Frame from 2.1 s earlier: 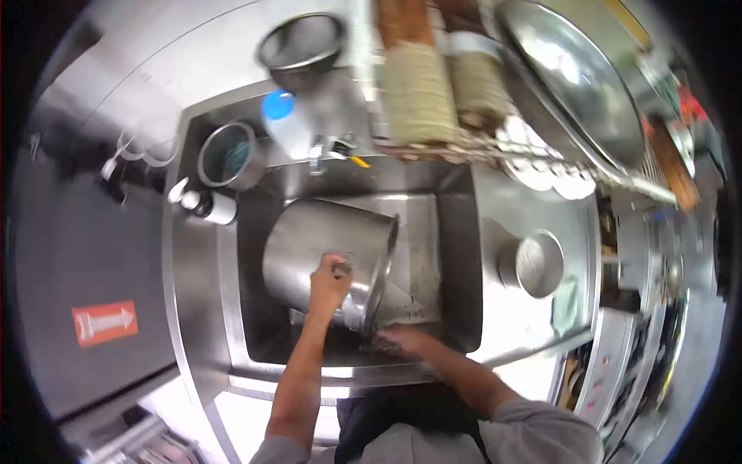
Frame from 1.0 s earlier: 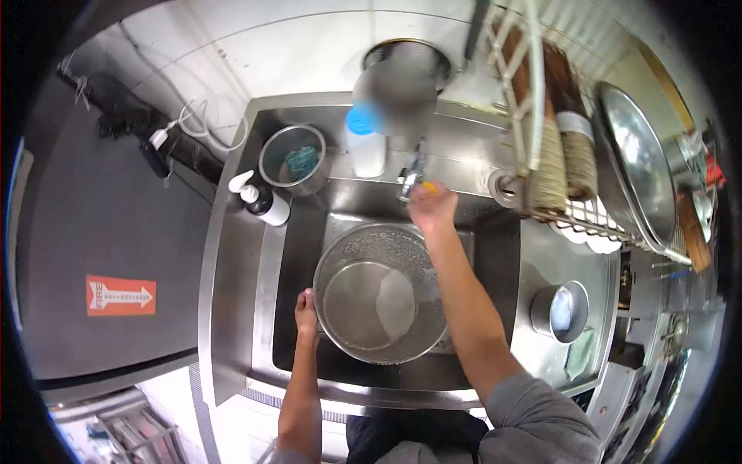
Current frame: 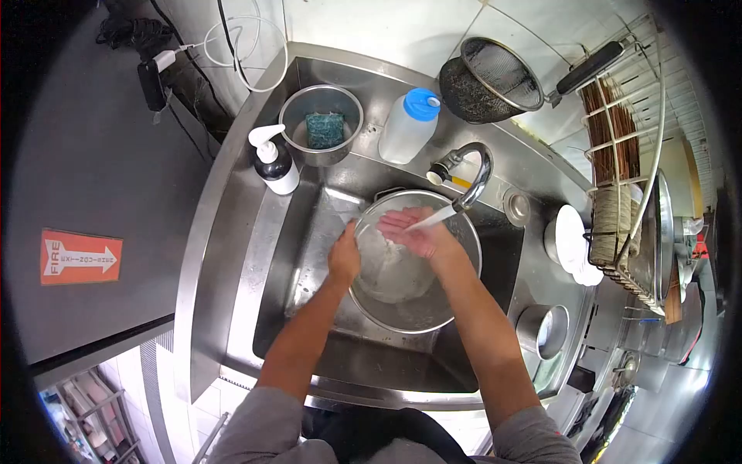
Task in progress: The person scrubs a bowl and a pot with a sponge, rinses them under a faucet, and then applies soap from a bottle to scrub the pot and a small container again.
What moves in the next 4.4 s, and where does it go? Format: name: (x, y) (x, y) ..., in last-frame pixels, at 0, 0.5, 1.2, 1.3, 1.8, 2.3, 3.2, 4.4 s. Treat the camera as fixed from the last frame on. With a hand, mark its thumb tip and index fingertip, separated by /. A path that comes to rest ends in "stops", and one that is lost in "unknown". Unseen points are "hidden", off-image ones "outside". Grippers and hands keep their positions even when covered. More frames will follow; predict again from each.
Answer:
large steel stockpot: (415, 262) (412, 277) (400, 270) (402, 270) (399, 272) (401, 271) (395, 280) (406, 276)
left hand: (351, 241)/(351, 223) (347, 275)/(342, 260) (346, 293)/(335, 275) (348, 278)/(337, 260) (360, 241)/(355, 223) (356, 254)/(355, 232) (365, 292)/(351, 273) (361, 244)/(363, 227)
right hand: (407, 207)/(389, 214) (402, 214)/(389, 219) (398, 203)/(381, 213) (391, 207)/(375, 220) (394, 199)/(376, 214) (383, 209)/(372, 223) (391, 200)/(375, 213) (387, 217)/(373, 224)

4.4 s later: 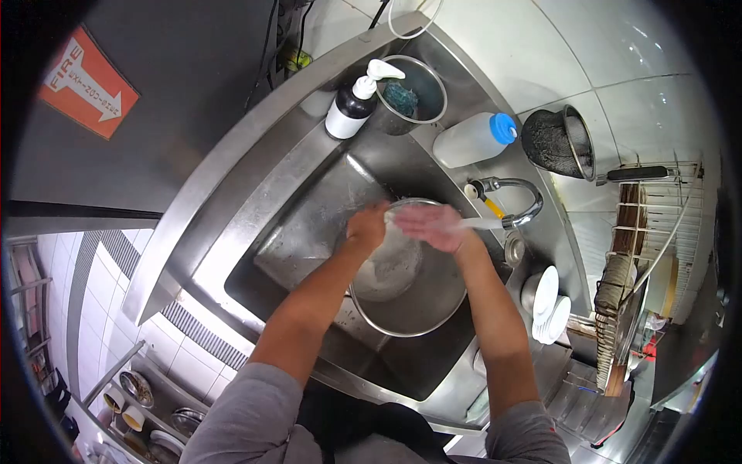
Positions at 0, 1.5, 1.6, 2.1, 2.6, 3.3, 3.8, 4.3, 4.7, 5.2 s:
large steel stockpot: (406, 268) (389, 264) (383, 268) (366, 260) (363, 232) (433, 269) (389, 249) (411, 261) (412, 258) (421, 287)
left hand: (377, 221)/(384, 205) (431, 334)/(422, 301) (425, 341)/(420, 314) (387, 354)/(388, 344) (389, 329)/(389, 316) (415, 218)/(396, 212) (348, 184)/(352, 186) (360, 222)/(357, 199) (361, 222)/(367, 204) (415, 220)/(410, 211)
right hand: (426, 205)/(405, 206) (410, 319)/(405, 299) (402, 328)/(395, 317) (369, 333)/(364, 328) (375, 303)/(370, 301) (459, 247)/(442, 244) (450, 200)/(430, 197) (449, 212)/(434, 206) (433, 218)/(433, 203) (440, 224)/(446, 209)

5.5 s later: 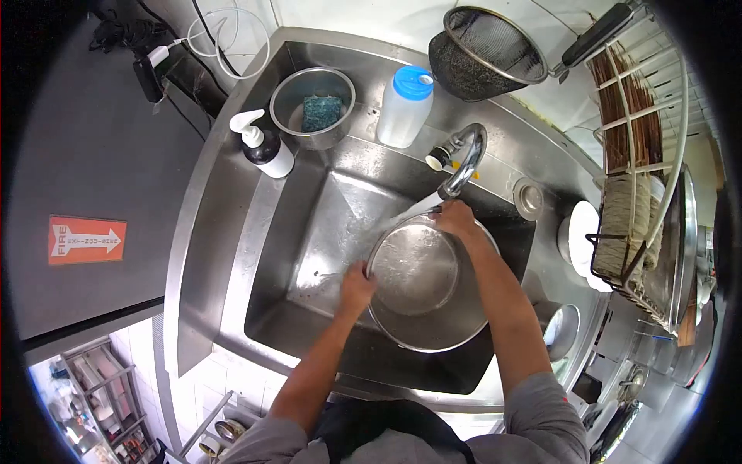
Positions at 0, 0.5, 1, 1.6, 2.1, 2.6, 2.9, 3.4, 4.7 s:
large steel stockpot: (431, 280) (405, 291) (371, 253) (381, 274) (400, 275) (416, 280) (399, 280) (376, 254) (399, 265)
left hand: (375, 274)/(366, 268) (342, 294)/(337, 296) (306, 302)/(304, 305) (322, 280)/(337, 279) (356, 291)/(355, 291) (379, 274)/(385, 274) (332, 269)/(347, 271) (299, 252)/(313, 253) (363, 257)/(365, 251)
right hand: (433, 222)/(433, 205) (402, 232)/(407, 219) (406, 296)/(406, 270) (389, 332)/(385, 320) (400, 341)/(393, 339) (385, 342)/(393, 354) (356, 345)/(369, 349) (344, 330)/(356, 325) (399, 219)/(396, 207)

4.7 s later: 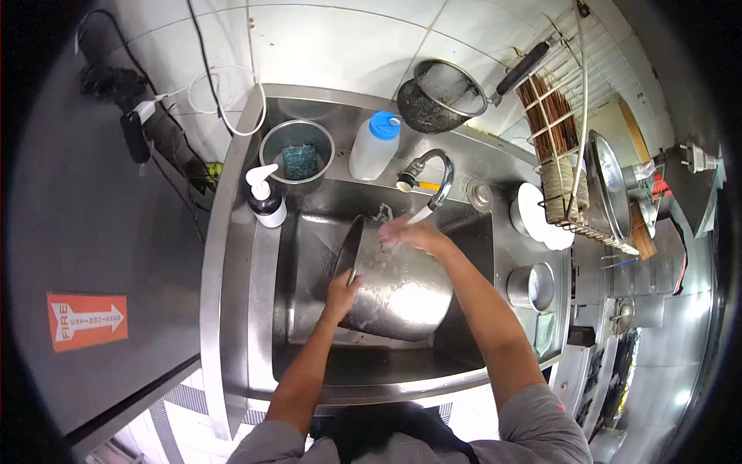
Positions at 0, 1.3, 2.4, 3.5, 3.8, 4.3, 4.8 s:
large steel stockpot: (392, 278) (395, 272) (409, 288) (410, 275) stops
small round steel container: (532, 287) (532, 287) (532, 287) (523, 285) (517, 285) (495, 302) (518, 306)
light blue sponge: (533, 287) (533, 287) (533, 287) (524, 285) (515, 284) (490, 304) (517, 308)
left hand: (365, 279)/(363, 274) (369, 321)/(358, 308) (368, 294)/(363, 296) (372, 280)/(359, 266) (430, 313)/(431, 300) (405, 303)/(393, 285) (369, 305)/(356, 288)
right hand: (390, 238)/(383, 229) (452, 247)/(456, 236) (515, 284)/(511, 272) (539, 295)/(547, 289) (535, 296)/(536, 288) (516, 309)/(514, 296) (531, 319)/(532, 316)

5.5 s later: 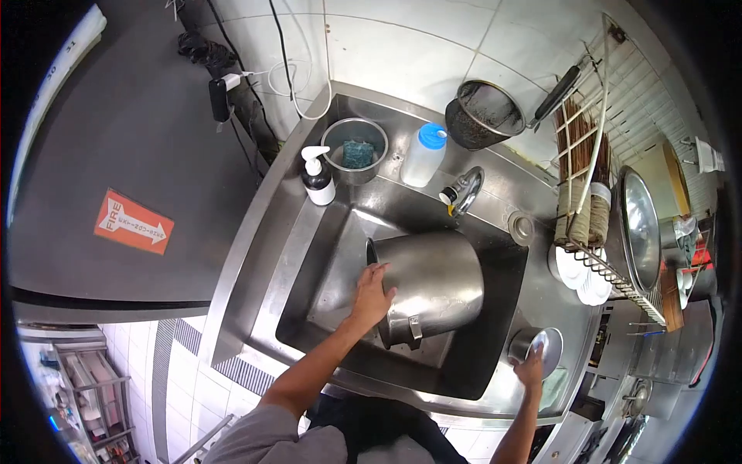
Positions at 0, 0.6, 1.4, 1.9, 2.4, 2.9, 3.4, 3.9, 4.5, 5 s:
small round steel container: (537, 350) (535, 353) (359, 220) (352, 143) (351, 136) (372, 196) (364, 218) (351, 230) (340, 234) (346, 228)
translucent bottle with blue cap: (423, 155) (423, 155) (423, 155) (423, 155) (423, 155) (423, 155) (424, 154) (374, 276) stops
light blue sponge: (539, 345) hidden hidden hidden hidden (363, 211) (357, 220) (344, 226) (332, 233) (337, 230)
left hand: (393, 290)/(385, 265) (388, 297)/(388, 274) (326, 219)/(361, 210) (334, 169)/(370, 170) (319, 186)/(346, 187) (359, 211)/(366, 204) (343, 227)/(339, 200) (332, 244)/(327, 212) (325, 248)/(318, 217) (332, 243)/(325, 210)
right hand: (514, 362)/(537, 342) (517, 368)/(530, 352) (375, 241)/(368, 217) (337, 111)/(360, 115) (330, 111)/(358, 111) (351, 221)/(359, 217) (404, 149)/(449, 154) (380, 252)/(377, 254) (386, 244)/(364, 255) (386, 241)/(360, 254)

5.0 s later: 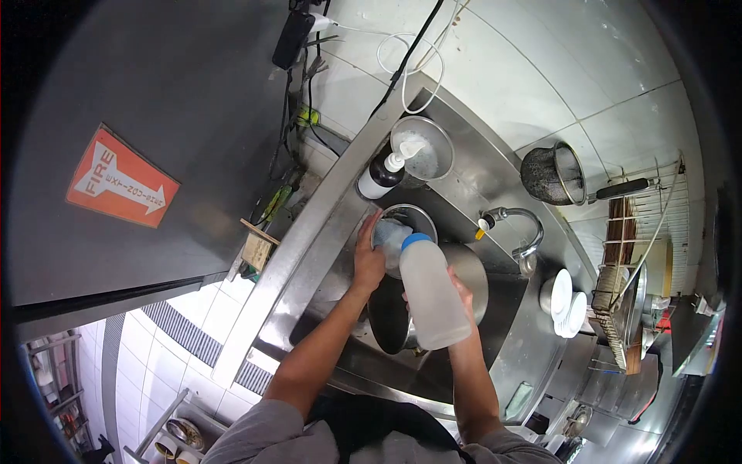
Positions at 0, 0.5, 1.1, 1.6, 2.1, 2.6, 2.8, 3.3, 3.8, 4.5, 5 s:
small round steel container: (402, 239) (413, 230) (404, 244) (460, 263) (473, 266) (451, 253) (458, 258) (469, 266) (465, 260) (459, 254) (454, 246)
translucent bottle with blue cap: (432, 292) (436, 295) (478, 179) stops
light blue sponge: (391, 238) (401, 234) (399, 245) (454, 262) (454, 260) (454, 259) (454, 258) (449, 265) (452, 251) (454, 264) hidden
yellow faucet lever: (479, 233) (479, 233) (479, 233) (511, 243) stops
left hand: (378, 249)/(380, 212) (389, 241)/(388, 204) (383, 253)/(381, 216) (442, 265)/(449, 229) (470, 260)/(465, 248) (447, 244)/(449, 217) (445, 252)/(446, 221) (454, 264)/(463, 235) (447, 260)/(460, 228) (443, 258)/(446, 224) (490, 257)/(492, 257)
right hand: (454, 267)/(419, 272) (449, 284)/(432, 275) (469, 194)/(496, 192) (497, 243)/(506, 237) (464, 254)/(463, 253) (464, 247)/(465, 244) (467, 260)/(467, 258) (455, 270)/(456, 257) (451, 273)/(459, 268) (485, 264)/(496, 260) (473, 263)/(475, 253)

